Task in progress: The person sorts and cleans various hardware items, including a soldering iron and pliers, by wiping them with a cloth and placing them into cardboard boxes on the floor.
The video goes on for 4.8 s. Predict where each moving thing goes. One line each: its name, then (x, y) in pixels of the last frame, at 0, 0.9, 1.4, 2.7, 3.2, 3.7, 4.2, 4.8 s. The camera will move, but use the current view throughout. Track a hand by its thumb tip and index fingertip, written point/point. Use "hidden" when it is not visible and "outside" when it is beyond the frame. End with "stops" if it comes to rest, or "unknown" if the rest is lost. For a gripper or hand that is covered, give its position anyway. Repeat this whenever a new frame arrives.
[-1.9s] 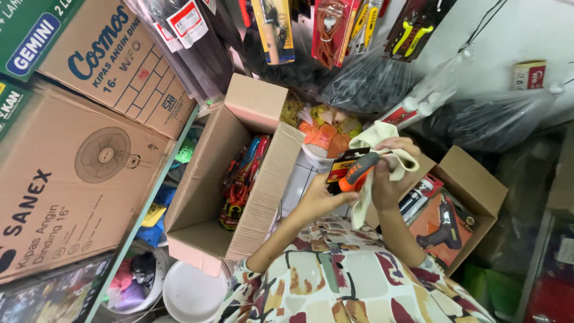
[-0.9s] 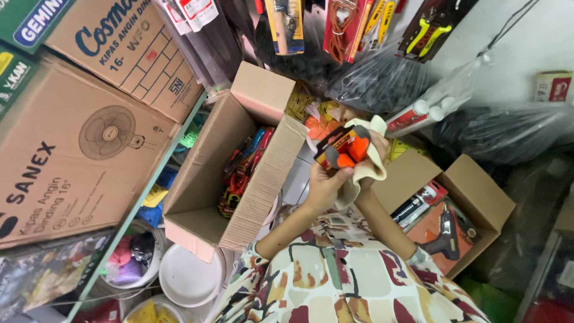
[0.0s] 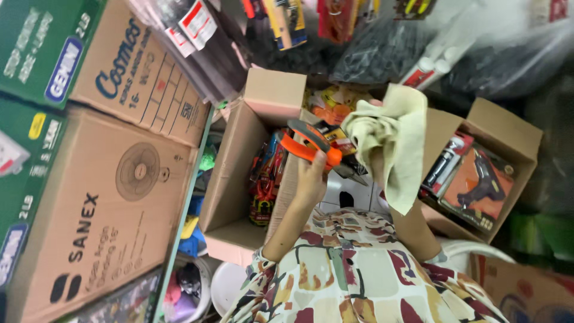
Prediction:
pale yellow cloth: (391, 139) (438, 117) (470, 90) (418, 148) (385, 161) (396, 50) (314, 48) outside
orange and grey pliers on a card: (318, 146) (375, 138) (381, 115) (383, 113) (362, 119) (320, 99) (298, 79) outside
left hand: (321, 153)/(316, 137) (380, 150)/(369, 123) (392, 129)/(374, 108) (395, 121)/(369, 119) (375, 133)/(348, 125) (331, 114)/(312, 102) (302, 94)/(285, 86) outside
right hand: (400, 120)/(383, 109) (473, 111)/(453, 99) (452, 88)/(447, 78) (408, 136)/(411, 128) (385, 145)/(377, 131) (464, 31)/(413, 19) (327, 10)/(314, 26) outside

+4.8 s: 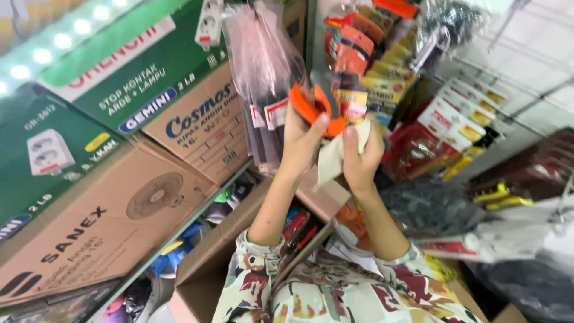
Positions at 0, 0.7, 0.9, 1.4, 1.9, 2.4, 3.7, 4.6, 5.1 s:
pale yellow cloth: (341, 151) (345, 99) (339, 131) (355, 126) (353, 139) (361, 183) outside (283, 261) (258, 263)
orange and grey pliers on a card: (327, 108) (328, 25) (339, 14) outside outside outside hidden hidden hidden
left hand: (326, 116)/(312, 92) (322, 24)/(319, 2) (340, 7)/outside outside (359, 3)/outside (295, 161)/(300, 158) (291, 312)/(295, 306) (209, 307)/(213, 298) (206, 301)/(211, 292)
right hand: (350, 128)/(350, 119) (362, 87)/(361, 75) (357, 116)/(353, 109) (373, 111)/(368, 108) (368, 126)/(363, 122) (370, 169)/(365, 166) (365, 321)/(362, 313) (253, 260)/(269, 259) (259, 236)/(259, 239)

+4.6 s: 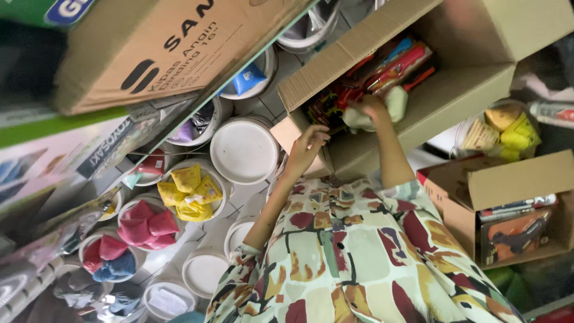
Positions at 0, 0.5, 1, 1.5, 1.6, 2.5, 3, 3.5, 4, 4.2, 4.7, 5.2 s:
pale yellow cloth: (381, 109) (353, 105) (355, 180) (439, 210) (448, 200) outside outside outside outside outside (516, 197) (565, 192)
red soldering iron in orange blister pack: hidden (389, 80) (386, 101) (370, 118) (396, 141) (565, 227) outside outside outside outside outside outside
left hand: (322, 138)/(325, 130) (315, 131)/(319, 123) (348, 108)/(364, 107) (360, 164)/(360, 135) (374, 189)/(375, 159) (495, 248)/(521, 216) (558, 230)/(564, 195) (551, 191)/(555, 185) (564, 205)/(573, 170) (552, 176)/(549, 142) outside (567, 165)/outside
right hand: (345, 102)/(359, 105) (364, 73)/(358, 78) (374, 165)/(369, 161) (490, 243)/(477, 219) (431, 219)/(455, 200) outside outside outside outside outside (511, 208)/(524, 198) (538, 209)/outside

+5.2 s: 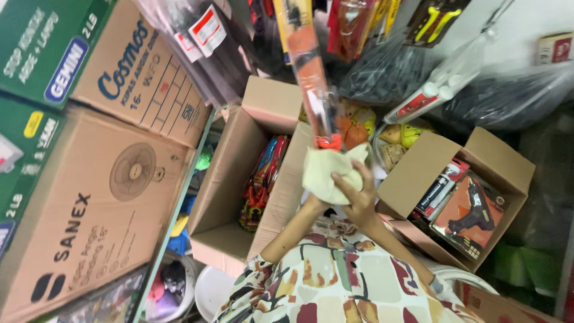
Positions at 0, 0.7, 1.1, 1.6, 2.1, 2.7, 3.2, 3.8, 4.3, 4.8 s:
pale yellow cloth: (332, 173) (378, 165) (394, 163) (394, 168) (326, 156) (368, 199) (409, 170) (351, 183) (297, 143) (223, 115)
red soldering iron in orange blister pack: (316, 94) (291, 114) (383, 131) (357, 135) (318, 130) (333, 164) (275, 139) (278, 138) (279, 162) (235, 97)
left hand: (317, 159)/(332, 141) (282, 148)/(319, 133) (344, 160)/(353, 162) (339, 155)/(361, 152) (316, 164)/(328, 155) (324, 166)/(348, 159) (254, 150)/(281, 126) (277, 161)/(294, 140) (266, 174)/(278, 160) (240, 129)/(219, 120)
right hand: (338, 192)/(334, 176) (388, 171)/(399, 158) (376, 176)/(379, 168) (415, 164)/(413, 154) (334, 184)/(325, 157) (369, 192)/(361, 179) (411, 178)/(415, 161) (353, 195)/(353, 170) (300, 142)/(294, 129) (251, 101)/(250, 96)

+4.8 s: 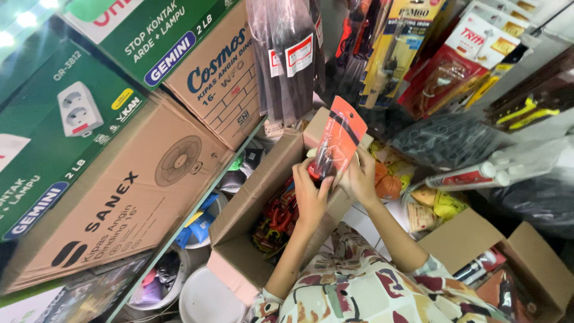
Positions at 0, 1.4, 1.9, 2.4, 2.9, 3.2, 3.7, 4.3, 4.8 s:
pale yellow cloth: (316, 154) hidden hidden (332, 120) (336, 119) (336, 128) (338, 144) (336, 147) (338, 150)
red soldering iron in orange blister pack: (335, 144) (341, 35) (357, 15) outside (371, 5) (373, 1) outside (376, 1) (374, 4)
left hand: (331, 175)/(312, 159) (338, 58)/(322, 31) (354, 37)/(341, 9) (364, 28)/(351, 4) (372, 34)/(354, 9) (373, 33)/(356, 0) (369, 26)/outside (382, 36)/outside (376, 21)/outside
right hand: (351, 154)/(345, 145) (352, 49)/(346, 49) (352, 58)/(351, 55) (341, 107)/(340, 104) (345, 113)/(340, 111) (341, 126)/(335, 118) (340, 142)/(329, 135) (339, 146)/(330, 140) (337, 147)/(327, 141)

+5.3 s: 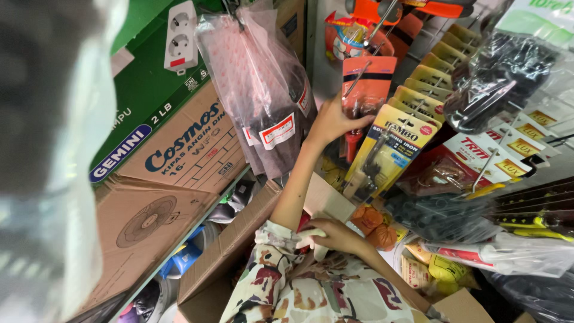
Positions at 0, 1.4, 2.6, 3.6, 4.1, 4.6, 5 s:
pale yellow cloth: (313, 241) (323, 322) (349, 298) (340, 289) outside (365, 315) outside
red soldering iron in orange blister pack: hidden (303, 246) (280, 257) outside outside outside outside
left hand: (372, 120)/(354, 81) (292, 279)/(278, 257) (257, 276)/(256, 274) outside outside outside outside
right hand: (313, 239)/(302, 229) (324, 320)/(320, 305) (359, 304)/(353, 291) (344, 309)/(348, 293) outside (373, 318)/(380, 298) outside

